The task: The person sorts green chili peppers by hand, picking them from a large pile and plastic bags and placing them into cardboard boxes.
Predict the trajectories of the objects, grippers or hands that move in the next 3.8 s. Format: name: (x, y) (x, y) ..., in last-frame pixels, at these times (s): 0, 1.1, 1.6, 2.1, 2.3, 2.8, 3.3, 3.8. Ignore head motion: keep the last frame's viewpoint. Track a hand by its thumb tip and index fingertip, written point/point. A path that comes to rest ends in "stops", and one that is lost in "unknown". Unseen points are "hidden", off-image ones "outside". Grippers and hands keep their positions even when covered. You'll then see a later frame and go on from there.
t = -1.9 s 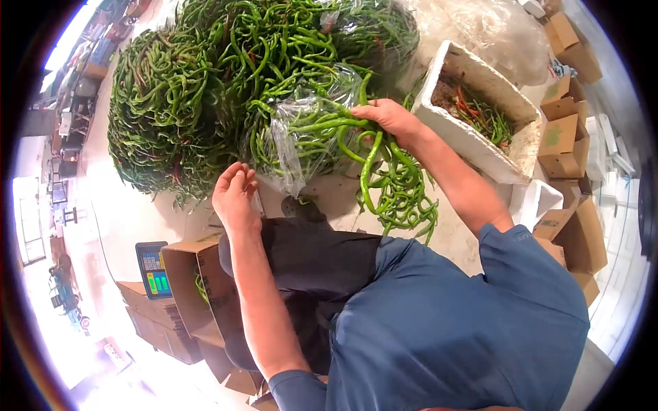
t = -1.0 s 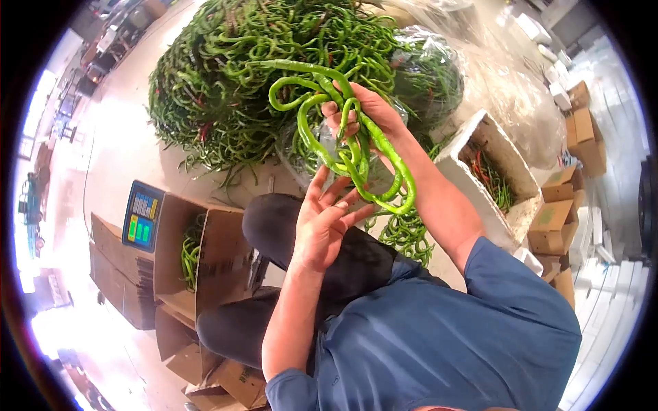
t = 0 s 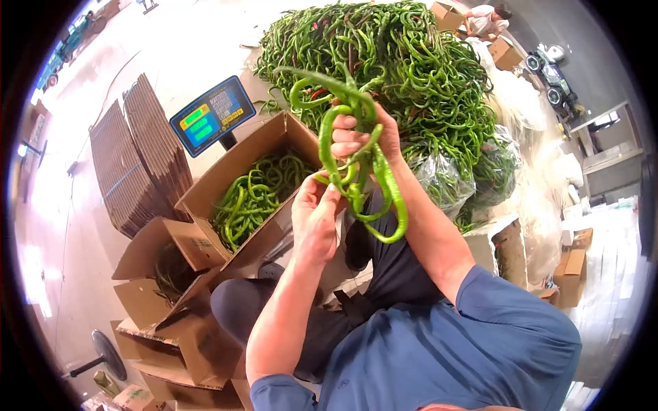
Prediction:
bunch of long green chili peppers: (355, 146) (328, 152) (314, 153) (290, 147) (282, 130) (239, 174) (266, 181) hidden
left hand: (337, 181)/(337, 171) (314, 168)/(308, 164) (297, 170)/(305, 156) (266, 170)/(295, 155) (252, 175)/(285, 161) (149, 229)/(162, 205) (226, 181)/(218, 172) (267, 168)/(258, 158)
right hand: (370, 95)/(339, 99) (336, 123)/(323, 118) (324, 121)/(322, 117) (294, 106)/(297, 104) (292, 85)/(296, 81) (253, 180)/(236, 161) (389, 141)/(390, 134) (421, 293)/(424, 297)

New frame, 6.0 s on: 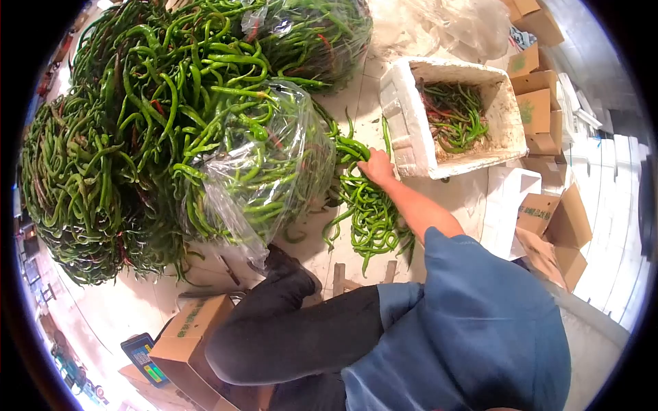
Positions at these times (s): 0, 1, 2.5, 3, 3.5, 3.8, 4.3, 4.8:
bunch of long green chili peppers: (352, 152) (388, 201) (373, 245) (378, 239) (378, 228) (362, 330) outside outside
curved green chili pepper: hidden hidden (293, 256) (320, 303) (194, 402) (227, 399) hidden hidden
thick green chili pepper: hidden hidden hidden hidden (322, 197) (248, 304) outside outside
left hand: outside (221, 410)/(213, 404) (301, 305)/(292, 276) (289, 329)/(278, 313) outside (214, 407)/(208, 405) outside outside
right hand: (360, 164)/(370, 154) (409, 213)/(401, 187) (374, 222)/(355, 223) (370, 207)/(359, 210) (377, 209)/(354, 219) (363, 315)/(318, 316) outside outside

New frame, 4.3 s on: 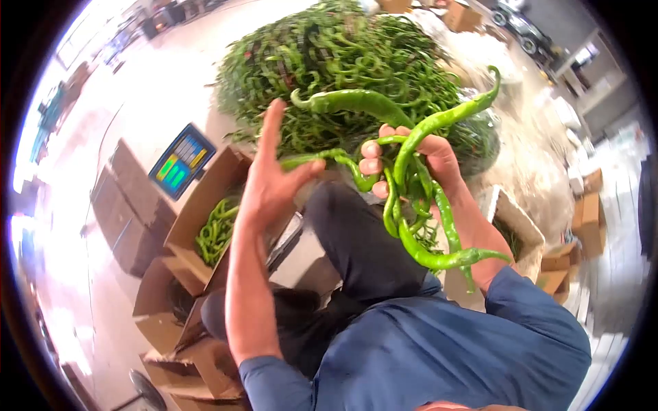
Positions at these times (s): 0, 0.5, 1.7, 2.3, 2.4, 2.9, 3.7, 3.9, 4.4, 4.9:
bunch of long green chili peppers: (413, 170) (250, 175) (222, 164) (229, 175) (230, 178) (230, 185) (219, 183) (221, 185) (233, 217) (236, 208)
thick green chili pepper: (355, 101) (181, 155) (181, 143) (188, 144) (190, 145) (206, 139) (174, 174) (168, 198) (193, 228) (197, 237)
left hand: (316, 164)/(286, 111) (195, 186)/(204, 179) (139, 201)/(160, 186) (172, 202)/(177, 208) (190, 205)/(193, 211) (188, 189)/(195, 191) (220, 208)/(212, 196) (221, 216)/(213, 202) (193, 223)/(192, 217) (193, 228)/(189, 223)
right hand: (409, 128)/(391, 136) (199, 152)/(196, 169) (189, 143)/(185, 153) (193, 148)/(192, 157) (195, 149)/(194, 157) (202, 143)/(205, 148) (176, 193)/(175, 177) (182, 210)/(174, 194) (216, 239)/(209, 226) (205, 180)/(203, 177)

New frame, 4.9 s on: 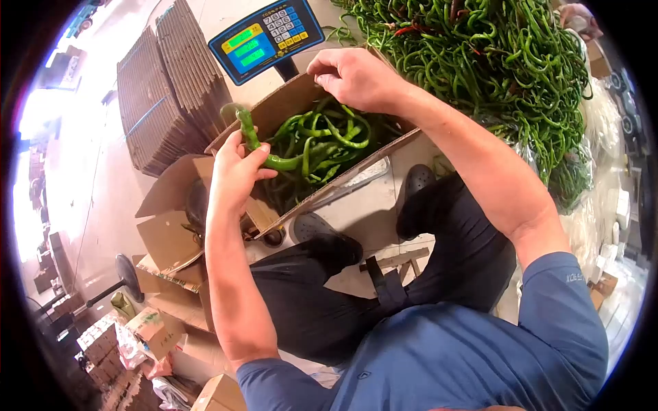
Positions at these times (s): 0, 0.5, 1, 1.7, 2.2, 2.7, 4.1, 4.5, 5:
bunch of thin green chili peppers: hidden hidden hidden hidden (471, 249) (471, 249) (471, 249) (491, 230) (507, 217)
thick green chili pepper: (265, 156) (276, 170) (267, 149) hidden hidden hidden hidden hidden hidden
left hand: (266, 145)/(258, 131) (269, 158)/(252, 149) (312, 185)/(310, 136) (354, 138)/(339, 121) (482, 184)/(477, 161) (520, 232)/(524, 223) (535, 230)/(537, 225) (527, 226)/(529, 220) (544, 225)/(542, 220)
right hand: (319, 80)/(315, 73) (363, 55)/(360, 48) (341, 94)/(341, 95) (578, 79)/(564, 63) (472, 280)/(489, 269) (474, 280)/(488, 278) (537, 271)/(540, 271) (502, 230)/(503, 235) (511, 211)/(513, 221)

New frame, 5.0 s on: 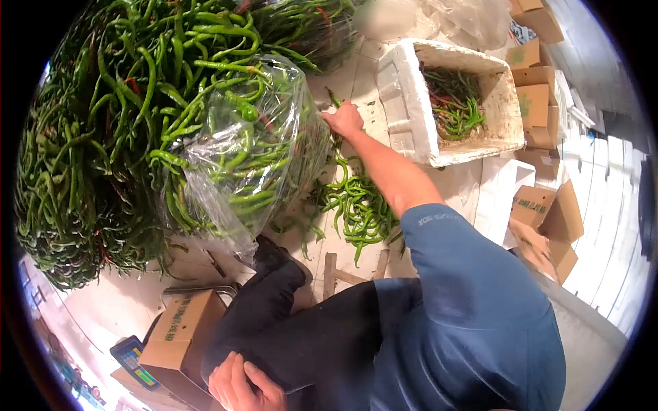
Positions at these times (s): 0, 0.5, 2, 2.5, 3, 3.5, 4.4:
bunch of thin green chili peppers: (337, 113) (330, 124) (368, 137) (346, 182) (343, 182) (347, 195) outside
left hand: (244, 362)/(238, 357) (249, 358)/(241, 352) (245, 365)/(235, 358) (245, 371)/(237, 364) (242, 375)/(233, 371) (242, 380)/(234, 379) outside/(196, 398)
right hand: (324, 115)/(345, 108) (333, 130)/(339, 127) (373, 151)/(375, 145) (358, 188)/(351, 183) (345, 188)/(340, 180) (358, 196)/(352, 187) outside

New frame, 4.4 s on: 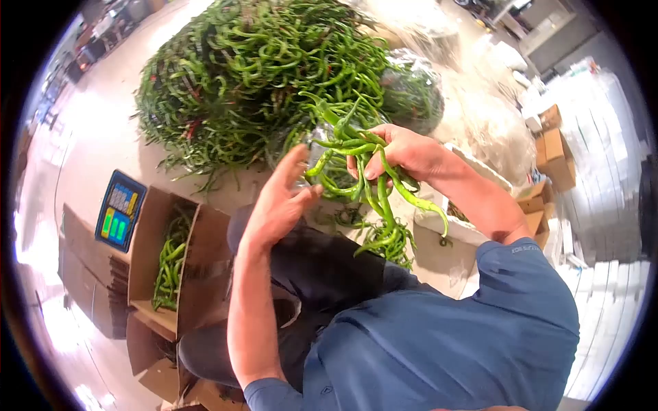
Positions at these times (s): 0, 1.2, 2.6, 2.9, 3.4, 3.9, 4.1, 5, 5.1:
bunch of thin green chili peppers: (365, 159) (271, 217) (125, 250) (129, 253) (124, 203) (121, 182) (107, 196) (122, 175) (128, 162)
slender green chili pepper: hidden hidden (98, 265) (93, 277) (121, 297) (168, 263) (136, 262) (121, 280) (111, 293)
left hand: (316, 186)/(305, 148) (182, 244)/(179, 229) (91, 285)/(95, 281) (87, 304)/(87, 293) (99, 292)/(101, 281) (168, 245)/(165, 241) (130, 244)/(134, 240) (107, 276)/(115, 272) (101, 292)/(107, 289)
right hand: (371, 176)/(353, 164) (271, 239)/(256, 219) (125, 261)/(123, 260) (131, 265)/(128, 264) (108, 198)/(108, 207) (108, 169)/(103, 179) (101, 187)/(94, 200) (104, 158)/(98, 164) (110, 149)/(105, 155)

